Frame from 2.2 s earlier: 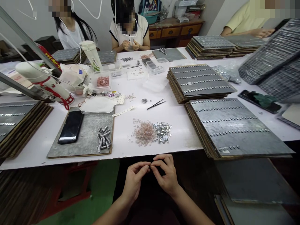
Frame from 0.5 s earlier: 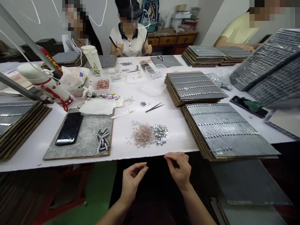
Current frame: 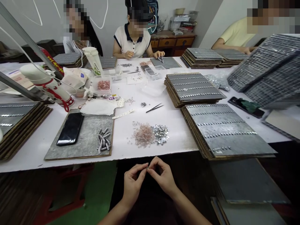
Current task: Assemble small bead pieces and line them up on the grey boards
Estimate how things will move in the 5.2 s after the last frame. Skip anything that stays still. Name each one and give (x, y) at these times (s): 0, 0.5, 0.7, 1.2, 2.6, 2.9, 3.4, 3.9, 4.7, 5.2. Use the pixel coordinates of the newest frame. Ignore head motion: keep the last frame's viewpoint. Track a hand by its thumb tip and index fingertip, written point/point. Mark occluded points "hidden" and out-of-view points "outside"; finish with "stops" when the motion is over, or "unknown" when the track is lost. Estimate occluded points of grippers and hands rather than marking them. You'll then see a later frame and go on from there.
small silver bead piece: (148, 166) (149, 167) (148, 166) (150, 167) (239, 149) hidden hidden hidden hidden hidden
right hand: (148, 168)/(150, 170) (148, 168)/(151, 169) (150, 167)/(150, 168) (151, 167)/(151, 169) (241, 146)/(236, 147) (237, 147)/(236, 145) (136, 161)/(133, 149) (142, 160)/(139, 150) (161, 153)/(159, 153) (160, 154)/(159, 153)

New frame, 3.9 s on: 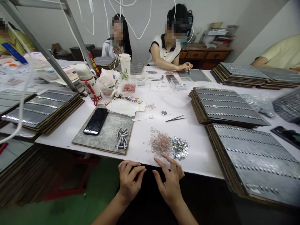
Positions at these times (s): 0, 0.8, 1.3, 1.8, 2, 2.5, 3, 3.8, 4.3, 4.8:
small silver bead piece: hidden hidden (174, 168) (178, 164) (181, 159) (178, 156) (178, 156) (178, 157) (172, 169) (156, 179)
left hand: (142, 168)/(145, 168) (166, 195)/(165, 180) unknown
right hand: (156, 169)/(154, 159) (179, 168)/(176, 168) (177, 169)/(176, 168) (180, 165)/(180, 165) (182, 158)/(183, 160) (180, 156)/(182, 156) (179, 156)/(181, 155) (180, 156)/(180, 157) (177, 170)/(175, 170) (163, 180)/(159, 181)

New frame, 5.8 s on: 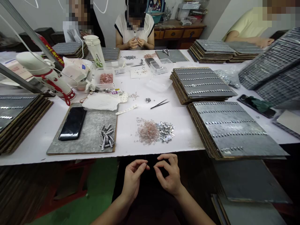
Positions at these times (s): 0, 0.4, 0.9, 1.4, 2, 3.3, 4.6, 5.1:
small silver bead piece: (148, 163) (148, 164) (147, 163) (149, 166) (149, 161) (149, 166) (249, 149) hidden
left hand: (146, 163)/(147, 161) (146, 164)/(147, 162) (146, 163)/(147, 162) (147, 163)/(147, 161) (147, 164)/(147, 160) (147, 169)/(149, 166) unknown
right hand: (158, 166)/(156, 168) (154, 166)/(150, 165) (158, 165)/(156, 165) (155, 166)/(152, 167) (168, 150)/(168, 143) (150, 166)/(152, 169) (252, 147)/(247, 149) (242, 145)/(242, 143)

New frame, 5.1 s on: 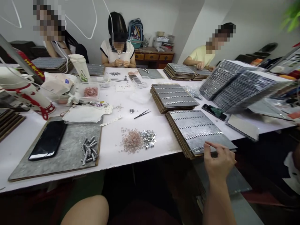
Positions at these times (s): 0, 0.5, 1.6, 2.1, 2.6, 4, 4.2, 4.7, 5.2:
small silver bead piece: hidden hidden hidden (132, 174) (131, 176) (134, 167) (135, 168) (133, 172) (134, 170)
right hand: (205, 143)/(205, 142) (137, 160)/(135, 159) (131, 158)/(125, 152) (135, 172)/(132, 172) (136, 173)/(133, 170) (139, 164)/(138, 165) (140, 165)/(138, 166) (138, 170)/(135, 173) (138, 169)/(136, 171)

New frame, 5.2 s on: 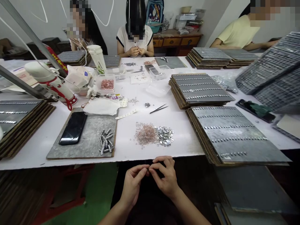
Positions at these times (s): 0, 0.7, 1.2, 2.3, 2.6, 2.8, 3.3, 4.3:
small silver bead piece: (149, 167) (149, 167) (149, 166) (149, 167) (150, 169) (151, 171) (150, 170) (175, 161)
right hand: (153, 167)/(151, 169) (154, 166)/(152, 166) (154, 167)/(152, 166) (167, 159)/(165, 160) (160, 167)/(160, 168) (152, 172)/(153, 175) (150, 171)/(153, 174) (181, 163)/(178, 163)

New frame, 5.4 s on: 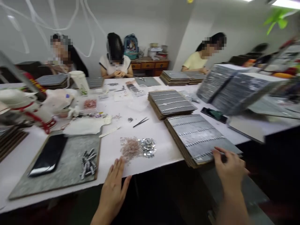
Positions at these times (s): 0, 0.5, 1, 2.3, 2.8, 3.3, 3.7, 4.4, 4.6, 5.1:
small silver bead piece: hidden hidden hidden (132, 188) (132, 189) (133, 190) (136, 181) (133, 186) stops
left hand: (127, 176)/(123, 158) (115, 179)/(116, 171) (118, 180)/(120, 170) (129, 187)/(132, 191) (130, 190)/(131, 196) (130, 190)/(131, 196) (130, 187)/(130, 196) (90, 186)/(93, 187) (80, 182)/(80, 181) (79, 183)/(81, 180)
right hand: (213, 149)/(213, 148) (139, 171)/(136, 163) (125, 181)/(121, 168) (138, 185)/(134, 188) (138, 187)/(134, 188) (138, 187)/(135, 189) (139, 191)/(137, 181) (136, 184)/(136, 185) stops

